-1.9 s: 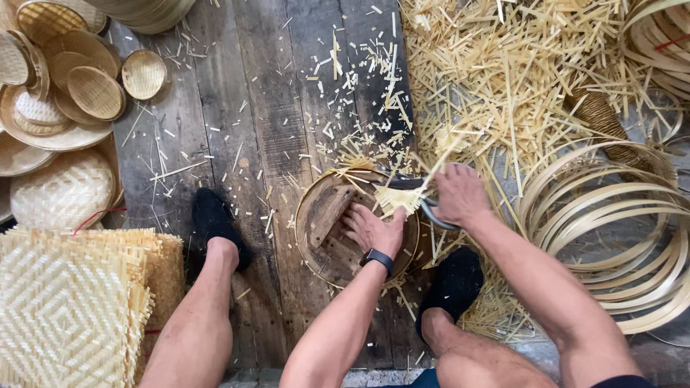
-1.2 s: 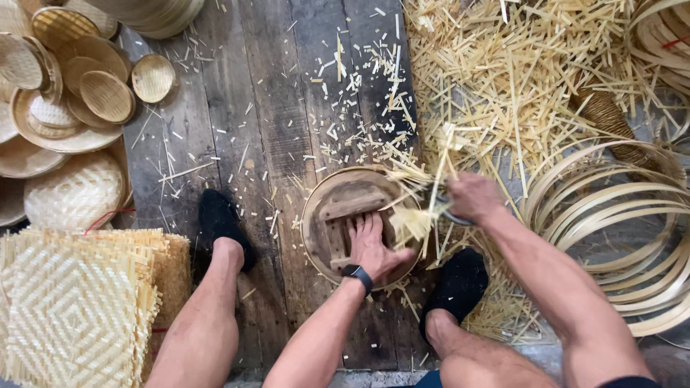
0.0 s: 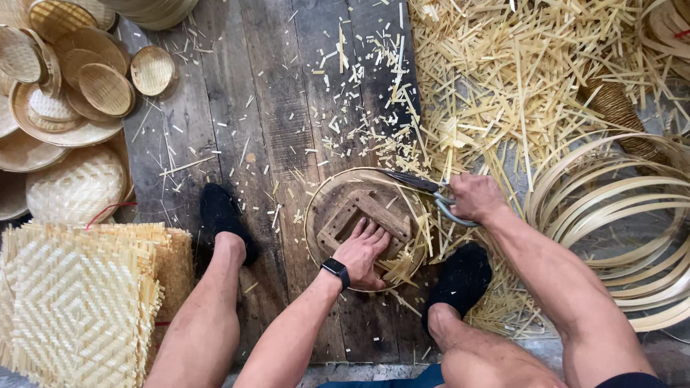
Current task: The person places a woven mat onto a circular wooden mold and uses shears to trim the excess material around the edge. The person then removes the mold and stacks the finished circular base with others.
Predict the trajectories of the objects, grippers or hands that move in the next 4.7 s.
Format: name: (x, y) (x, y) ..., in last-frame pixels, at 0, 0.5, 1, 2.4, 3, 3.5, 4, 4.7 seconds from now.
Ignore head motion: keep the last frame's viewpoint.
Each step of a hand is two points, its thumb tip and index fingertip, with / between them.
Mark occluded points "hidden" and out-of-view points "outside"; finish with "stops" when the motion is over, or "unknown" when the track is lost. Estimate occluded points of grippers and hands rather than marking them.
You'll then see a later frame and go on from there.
metal shears: (436, 193) (526, 219) (548, 106) (502, 149) stops
round wooden mold: (363, 227) (372, 232) (372, 232) (372, 232) (372, 232) (378, 202) (387, 196) (447, 187)
round woven bamboo tray: (365, 230) (376, 232) (376, 232) (376, 232) (368, 230) (376, 202) (383, 199) (417, 181)
woven bamboo offcut: (401, 264) (401, 264) (401, 264) (420, 272) hidden hidden hidden hidden
left hand: (383, 284)/(386, 227) (423, 236)/(401, 194) (451, 88)/(420, 54) (363, 161)/(350, 170) (319, 194)/(314, 190) (335, 237)/(335, 242) (364, 247)/(359, 248) (361, 217)/(362, 188)
right hand: (452, 194)/(461, 195) (514, 229)/(535, 234) (532, 114)/(548, 136) (422, 253)/(446, 261) (461, 202)/(464, 194) (434, 221)/(437, 216) (445, 214)/(449, 212) (450, 195)/(436, 186)

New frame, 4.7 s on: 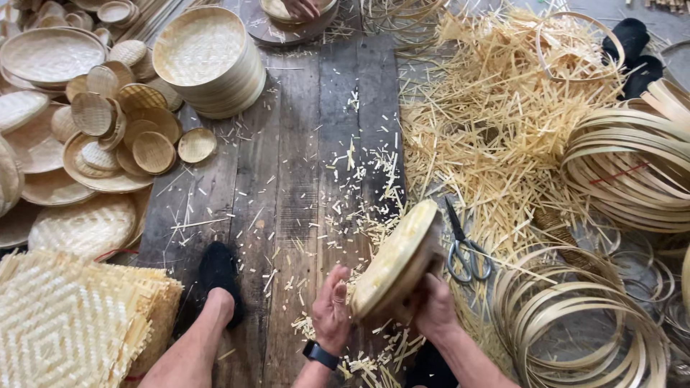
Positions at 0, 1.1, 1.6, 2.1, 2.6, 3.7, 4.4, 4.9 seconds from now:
round wooden mold: (410, 275) (420, 307) (397, 270) (359, 258) stops
round woven bamboo tray: (392, 257) (321, 112) (320, 70) (320, 70) (320, 70) (320, 70) hidden hidden
yellow square woven mat: hidden hidden hidden (60, 318) (19, 188) outside (372, 262) (368, 265)
diamond-patterned woven mat: (63, 329) (63, 329) (63, 329) (6, 326) (77, 345) stops
left hand: (342, 285)/(343, 263) (330, 221)/(316, 210) (156, 300)/(130, 278) (244, 289)/(230, 285) (237, 295)/(225, 291) outside (364, 297)/(368, 286) (315, 264)/(304, 266)
right hand: (414, 277)/(402, 271) (467, 305)/(438, 297) (447, 284)/(432, 276) (402, 310)/(396, 321) (414, 310)/(408, 318) (414, 293)/(413, 284) (420, 275)/(423, 268) (392, 280)/(409, 253)

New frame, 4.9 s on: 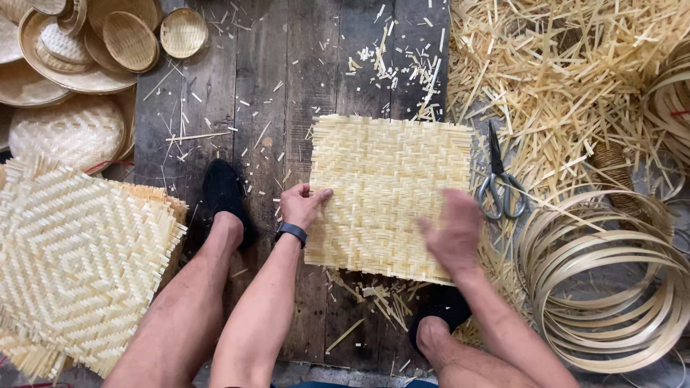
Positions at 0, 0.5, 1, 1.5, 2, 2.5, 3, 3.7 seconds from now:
yellow square woven mat: (389, 198) (427, 207) (383, 188) (392, 194) (408, 206) stops
bamboo hoop: hidden hidden hidden outside outside outside (533, 302) (430, 252)
left hand: (329, 192)/(317, 192) (404, 263)/(406, 261) (324, 194)/(310, 186) (330, 192)/(299, 174) (314, 173)/(280, 158) (329, 175)/(298, 160) (404, 216)/(386, 161) (316, 167)/(323, 191)
right hand: (415, 218)/(440, 190) (382, 236)/(388, 202) (377, 232)/(383, 197) (565, 296)/(600, 298) (615, 359)/(619, 355) outside (652, 369)/(653, 384) (512, 188)/(494, 167)

